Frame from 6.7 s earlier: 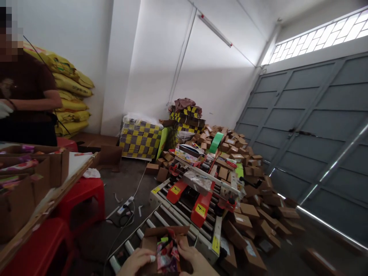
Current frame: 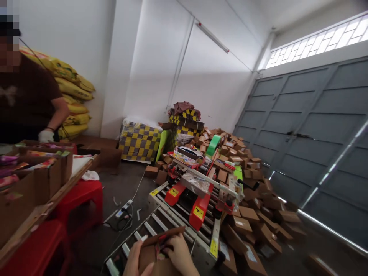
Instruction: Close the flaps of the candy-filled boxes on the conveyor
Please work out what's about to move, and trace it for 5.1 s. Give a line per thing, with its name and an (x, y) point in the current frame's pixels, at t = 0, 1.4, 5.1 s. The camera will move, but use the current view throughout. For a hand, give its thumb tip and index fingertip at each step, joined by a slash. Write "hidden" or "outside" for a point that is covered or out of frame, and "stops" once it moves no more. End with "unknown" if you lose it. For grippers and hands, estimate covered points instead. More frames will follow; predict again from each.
cardboard candy box: (161, 254) (175, 231) hidden
cardboard candy box: (14, 201) (14, 201) (169, 256)
left hand: (146, 262)/(143, 242) outside (160, 268)/(164, 257)

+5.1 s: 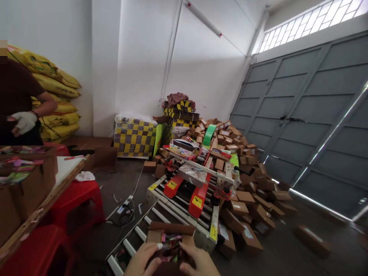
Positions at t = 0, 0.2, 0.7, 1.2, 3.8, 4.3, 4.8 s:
cardboard candy box: (14, 195) (14, 195) (14, 195) (14, 195) (165, 228) (161, 224) (160, 227)
left hand: (161, 261)/(164, 250) (159, 246)/(162, 236) (160, 242)/(158, 229) (153, 247)/(152, 252) unknown
right hand: (178, 270)/(175, 247) (179, 254)/(178, 248) (180, 249)/(182, 237) outside/(159, 245) (176, 237)/(176, 242) (164, 232)/(160, 224) (165, 228)/(157, 230)

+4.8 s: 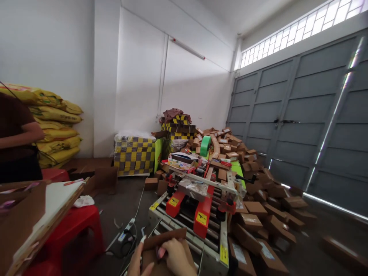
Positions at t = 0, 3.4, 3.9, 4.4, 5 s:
cardboard candy box: (17, 219) hidden hidden (167, 261) (165, 264)

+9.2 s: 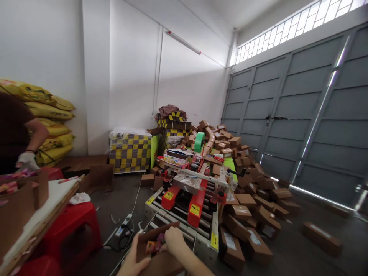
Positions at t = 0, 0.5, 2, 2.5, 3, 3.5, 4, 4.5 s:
cardboard candy box: (158, 250) (161, 260) hidden hidden hidden hidden hidden hidden
cardboard candy box: (14, 207) (14, 207) (14, 207) hidden (165, 273) (161, 270) (164, 266) (159, 269)
right hand: (162, 253)/(165, 245) (161, 251)/(159, 256) outside outside (188, 255)/(185, 250) (173, 257)/(176, 264) (155, 274)/(153, 258) (155, 256)/(164, 232)

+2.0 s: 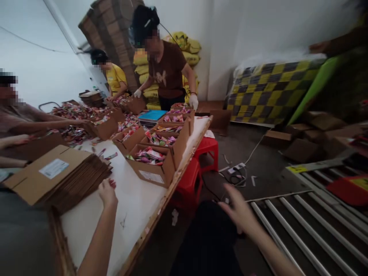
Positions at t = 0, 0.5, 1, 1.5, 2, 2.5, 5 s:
cardboard candy box: (151, 163) (152, 169) (344, 267) (343, 260) (338, 255) (323, 249) hidden
cardboard candy box: (163, 142) (163, 142) (163, 142) (163, 142) (163, 142) (163, 142) outside
right hand: (224, 201)/(224, 185) (186, 182)/(181, 167) outside outside (331, 258)/(324, 237) (335, 241)/outside outside

